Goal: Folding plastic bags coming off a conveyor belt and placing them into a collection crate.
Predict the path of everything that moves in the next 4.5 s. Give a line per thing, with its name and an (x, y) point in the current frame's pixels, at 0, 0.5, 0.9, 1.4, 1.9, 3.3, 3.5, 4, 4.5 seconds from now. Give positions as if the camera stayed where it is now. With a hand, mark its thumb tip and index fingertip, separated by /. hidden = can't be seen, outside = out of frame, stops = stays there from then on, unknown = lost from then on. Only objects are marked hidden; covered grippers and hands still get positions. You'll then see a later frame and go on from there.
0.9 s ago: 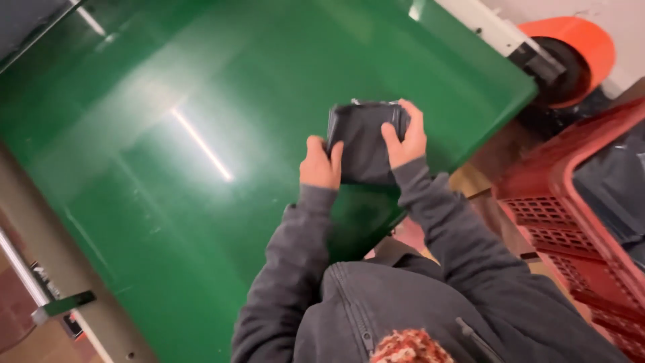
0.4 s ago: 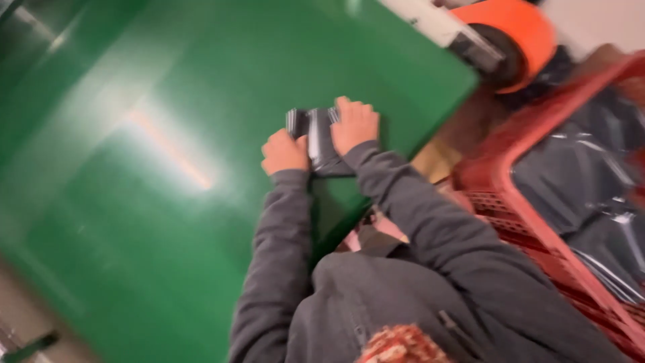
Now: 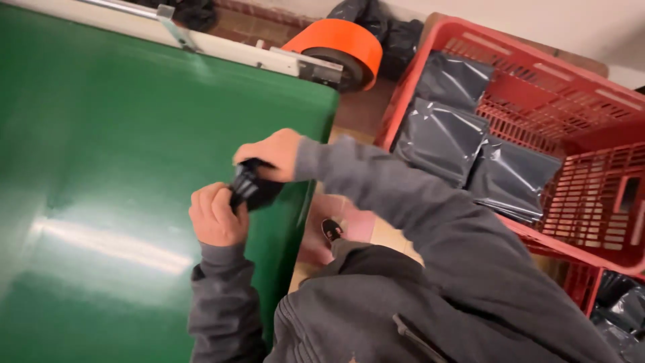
dark gray plastic bag: (254, 185) (444, 82) (444, 62) (444, 62) (444, 62) hidden hidden hidden hidden
dark gray plastic bag: hidden hidden outside outside (172, 193) (201, 192) (192, 195) (219, 202) (213, 195)
left hand: (238, 194)/(226, 186) (257, 239)/(239, 229) (252, 265)/(237, 258) (276, 285)/(256, 274) (274, 274)/(240, 256) (88, 237)/(77, 243) (120, 227)/(124, 218) (131, 273)/(159, 240) (195, 262)/(173, 252)
right hand: (259, 175)/(236, 160) (467, 88)/(466, 75) (494, 43)/(510, 52) (268, 195)/(257, 176) (281, 146)/(288, 114) (144, 148)/(125, 128) (142, 150)/(131, 141) (227, 163)/(213, 165) (239, 175)/(222, 174)

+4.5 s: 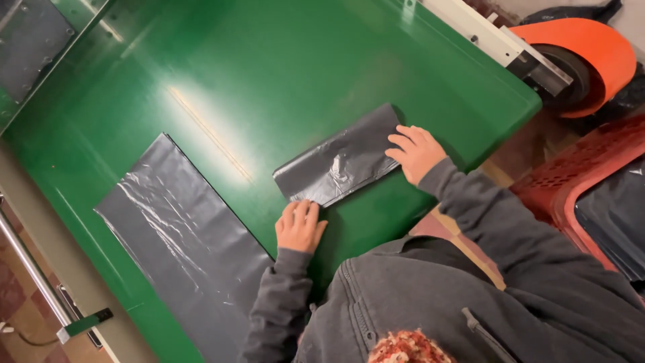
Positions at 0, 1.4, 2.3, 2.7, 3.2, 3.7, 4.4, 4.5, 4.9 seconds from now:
dark gray plastic bag: (341, 159) (386, 105) stops
dark gray plastic bag: (192, 247) (192, 247) (237, 285) (222, 208) (224, 200) (217, 217) (210, 222) (213, 225) (252, 215)
left hand: (323, 220)/(314, 202) (321, 308)/(278, 291) outside (117, 273)/(118, 270) (115, 240)/(103, 244) (123, 272)/(157, 243) (186, 300)/(173, 297) (192, 293)/(189, 291) (200, 242)/(222, 254)
right hand: (403, 161)/(390, 152) (351, 260)/(331, 244) (296, 318)/(293, 317) (177, 186)/(180, 180) (174, 175)/(168, 157) (184, 230)/(176, 235) (214, 244)/(194, 246) (209, 272)/(180, 271) (259, 257)/(246, 257)

